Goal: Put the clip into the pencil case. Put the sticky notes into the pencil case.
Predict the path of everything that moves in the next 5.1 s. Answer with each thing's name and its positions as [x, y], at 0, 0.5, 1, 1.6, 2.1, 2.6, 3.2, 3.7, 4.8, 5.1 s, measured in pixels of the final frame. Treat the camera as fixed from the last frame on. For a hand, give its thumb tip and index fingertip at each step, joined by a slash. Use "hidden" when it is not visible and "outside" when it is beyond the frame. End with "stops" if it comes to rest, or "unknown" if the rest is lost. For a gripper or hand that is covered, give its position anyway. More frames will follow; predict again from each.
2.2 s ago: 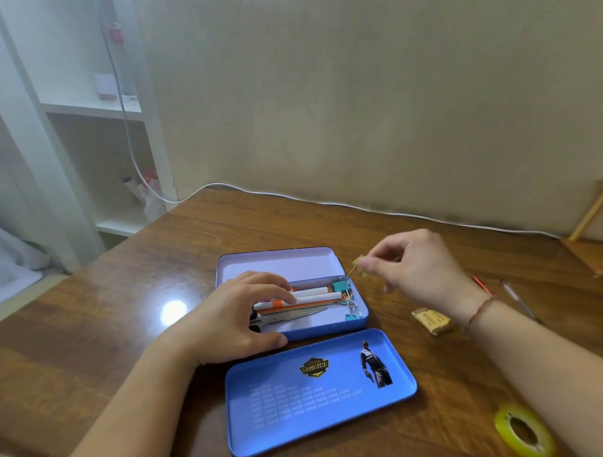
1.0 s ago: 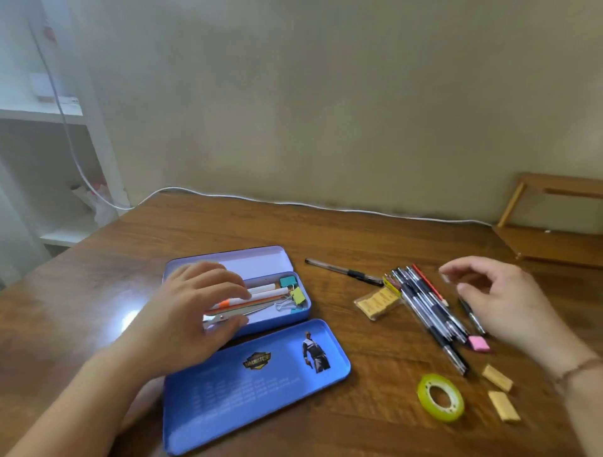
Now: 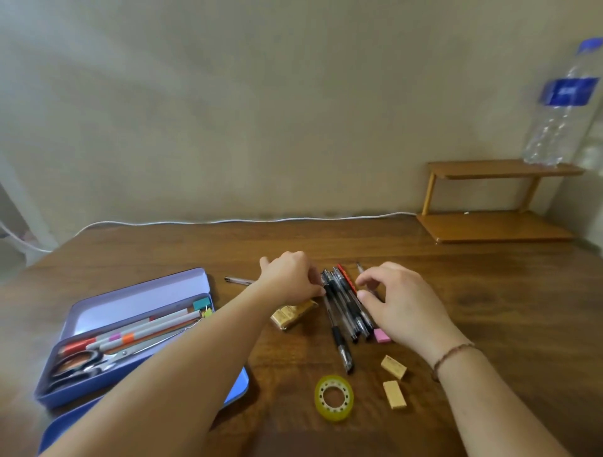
pink binder clip: [291, 300] [270, 318] [182, 312] [183, 332] stops
packet of yellow sticky notes: [292, 314] [292, 314] [292, 314] [292, 314] [292, 314] [284, 315] [205, 318] [142, 342] [127, 344] [127, 344]
white marker with orange band: [149, 331] [149, 331] [149, 331] [149, 331] [149, 331] [149, 331] [149, 331] hidden [123, 337] [136, 324]
left hand: [325, 283]/[319, 283] [288, 336]/[289, 282] [146, 369]/[161, 292] [158, 354]/[164, 297] [156, 350]/[166, 303] [148, 334]/[160, 315] [198, 310]/[208, 329] [140, 331]/[144, 329] [119, 392]/[141, 309] [93, 388]/[118, 319]
right hand: [356, 287]/[351, 277] [289, 314]/[282, 314] [193, 294]/[188, 298] [185, 301]/[182, 306] [313, 261]/[305, 266] [287, 302]/[297, 292] [206, 325]/[204, 315] [166, 309]/[157, 287] [131, 334]/[121, 335] [161, 330]/[162, 326]

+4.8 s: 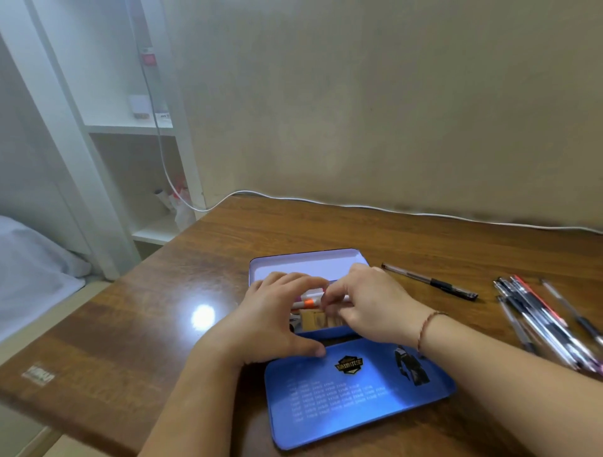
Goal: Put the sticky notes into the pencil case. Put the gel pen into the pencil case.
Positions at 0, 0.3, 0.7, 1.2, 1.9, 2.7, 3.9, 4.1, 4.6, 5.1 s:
blue metal pencil case tray: [356, 389] [356, 389] [356, 389] [355, 390] [466, 399] stops
black gel pen: [519, 330] [519, 330] [519, 330] [519, 330] [479, 330] [435, 353] [461, 371] [461, 371] [461, 371] [453, 359]
black gel pen: [430, 281] [430, 281] [430, 281] [430, 281] [430, 281] [430, 281] [450, 299] [439, 288] [437, 382] [429, 374]
white marker with orange band: [316, 302] [329, 292] stops
left hand: [329, 355]/[333, 279] [307, 345]/[313, 284] [311, 325]/[316, 294] [352, 355]/[355, 349] [405, 281]/[422, 286] [417, 359]/[433, 356] [474, 315]/[469, 312] [477, 311]/[469, 302] [437, 357]/[448, 347] [426, 355]/[442, 357]
right hand: [324, 301]/[312, 299] [360, 305]/[355, 300] [376, 304]/[371, 300] [534, 315]/[544, 315] [517, 331]/[497, 329] [482, 309]/[475, 295] [488, 322]/[480, 282] [474, 327]/[470, 313] [479, 371]/[466, 367] [465, 389]/[461, 382]

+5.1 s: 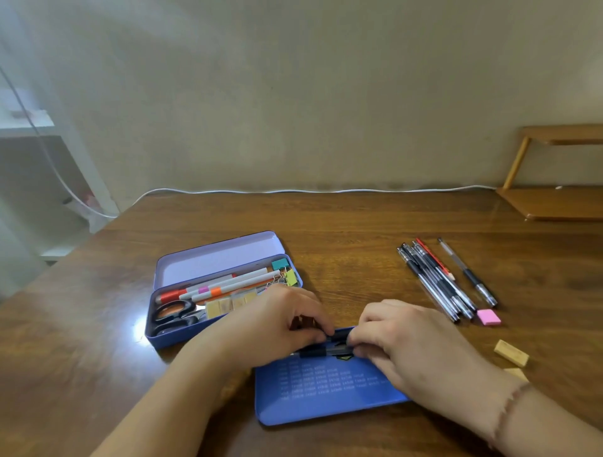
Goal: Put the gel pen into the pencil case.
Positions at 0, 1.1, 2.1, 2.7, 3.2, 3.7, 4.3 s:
black gel pen: [334, 336] [343, 332] [345, 333] [347, 332] [349, 332] [347, 340] [347, 340]
black gel pen: [332, 351] [341, 342] [344, 342] [344, 341] [348, 341] [344, 352] [344, 352]
black gel pen: [428, 284] [428, 284] [428, 284] [428, 284] [428, 284] [422, 277] [360, 289]
left hand: [323, 334]/[338, 333] [332, 351]/[341, 332] [323, 351]/[349, 339] [322, 353]/[345, 340] [329, 349]/[339, 335] [335, 349]/[347, 336] [323, 281]/[326, 254]
right hand: [357, 360]/[353, 355] [383, 327]/[371, 329] [385, 334]/[371, 330] [382, 331]/[371, 327] [368, 333]/[368, 330] [414, 285]/[438, 291] [370, 300]/[372, 306]

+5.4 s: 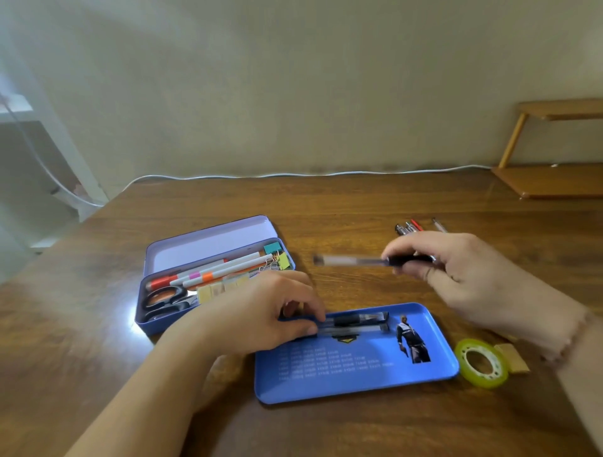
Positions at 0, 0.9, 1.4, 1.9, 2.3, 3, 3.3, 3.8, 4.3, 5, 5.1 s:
black gel pen: [377, 260] [375, 291] [372, 304] [357, 315] [372, 298] [327, 330] stops
black gel pen: [419, 242] [419, 242] [419, 242] [419, 242] [419, 242] [419, 242] [423, 253] [383, 249] [327, 346] [325, 334] [325, 334]
black gel pen: hidden [423, 244] [423, 244] [423, 244] [423, 244] [423, 244] [423, 244] [423, 244] [423, 244] [431, 253] [431, 253]
left hand: [320, 327]/[331, 321] [318, 325]/[329, 323] [316, 325]/[329, 323] [316, 328]/[324, 321] [315, 333]/[320, 324] [318, 339]/[317, 326] [318, 338]/[316, 326] [309, 306]/[312, 304] [315, 350]/[313, 329] [319, 330]/[318, 316] [320, 326]/[321, 314]
right hand: [402, 269]/[377, 265] [383, 312]/[373, 296] [378, 313]/[371, 311] [362, 326]/[364, 308] [386, 307]/[381, 300] [332, 333]/[343, 319] [417, 261]/[439, 265] [399, 262]/[408, 273] [353, 347]/[368, 352] [422, 267]/[442, 264] [424, 265]/[445, 262]

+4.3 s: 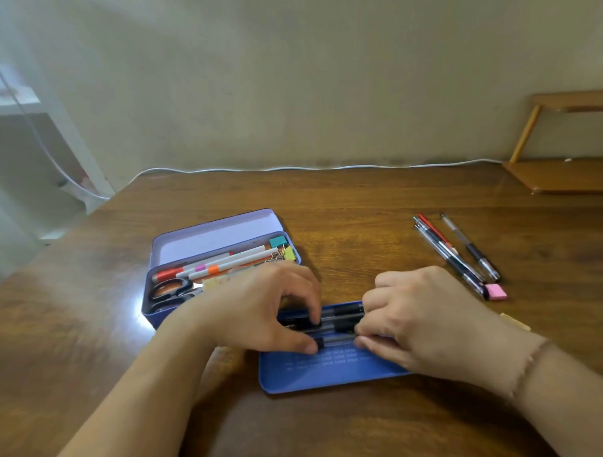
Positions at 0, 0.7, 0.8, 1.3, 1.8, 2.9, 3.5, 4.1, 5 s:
black gel pen: [449, 259] [440, 249] [440, 248] [384, 250] [350, 297] [331, 337] stops
black gel pen with barcode label: [450, 251] [450, 251] [450, 251] [450, 251] [450, 251] [441, 245] [325, 341] [333, 348] [332, 346]
black gel pen: [470, 247] [470, 247] [470, 247] [470, 247] [470, 247] [470, 247] [470, 247] [470, 247] [383, 258]
left hand: [321, 344]/[319, 323] [324, 325]/[324, 310] [326, 321]/[327, 308] [323, 267]/[329, 223] [324, 286]/[324, 284] [325, 291]/[333, 275] [305, 341]/[312, 316] [316, 339]/[311, 324] [317, 355]/[319, 319]
right hand: [360, 342]/[374, 347] [430, 262]/[451, 260] [432, 260]/[454, 257] [398, 258]/[411, 264] [379, 298]/[382, 298] [446, 254]/[467, 266] [356, 346]/[377, 331] [367, 329]/[390, 306] [429, 298]/[429, 276]

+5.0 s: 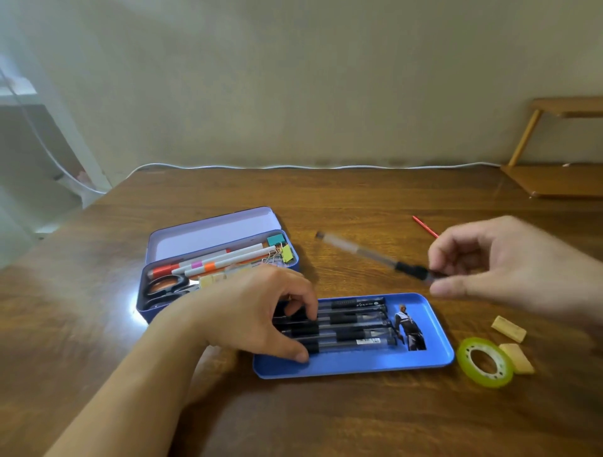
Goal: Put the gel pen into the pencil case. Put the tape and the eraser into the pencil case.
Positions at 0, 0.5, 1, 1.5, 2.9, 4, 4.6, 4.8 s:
black gel pen: [382, 258] [334, 358] [330, 356] [354, 363] stops
red pencil: [426, 227] [426, 227] [426, 227] [428, 236] [322, 368] hidden hidden hidden
yellow-green tape roll: [484, 362] [484, 362] [484, 362] [484, 362] [480, 321] [417, 318] stops
tan eraser: [517, 358] [517, 358] [517, 358] [517, 358] [517, 358] [508, 353] [509, 377] [499, 379]
left hand: [313, 355]/[315, 318] [304, 312]/[312, 300] [307, 348]/[313, 318] [310, 361]/[318, 318] [333, 345]/[347, 332] [387, 377]/[404, 300] stops
right hand: [427, 299]/[427, 277] [379, 355]/[385, 348] [367, 354]/[382, 335] [447, 243]/[450, 242] [473, 359]/[448, 304] [523, 359]/[489, 356] [514, 399]/[502, 374] [498, 405]/[538, 394]

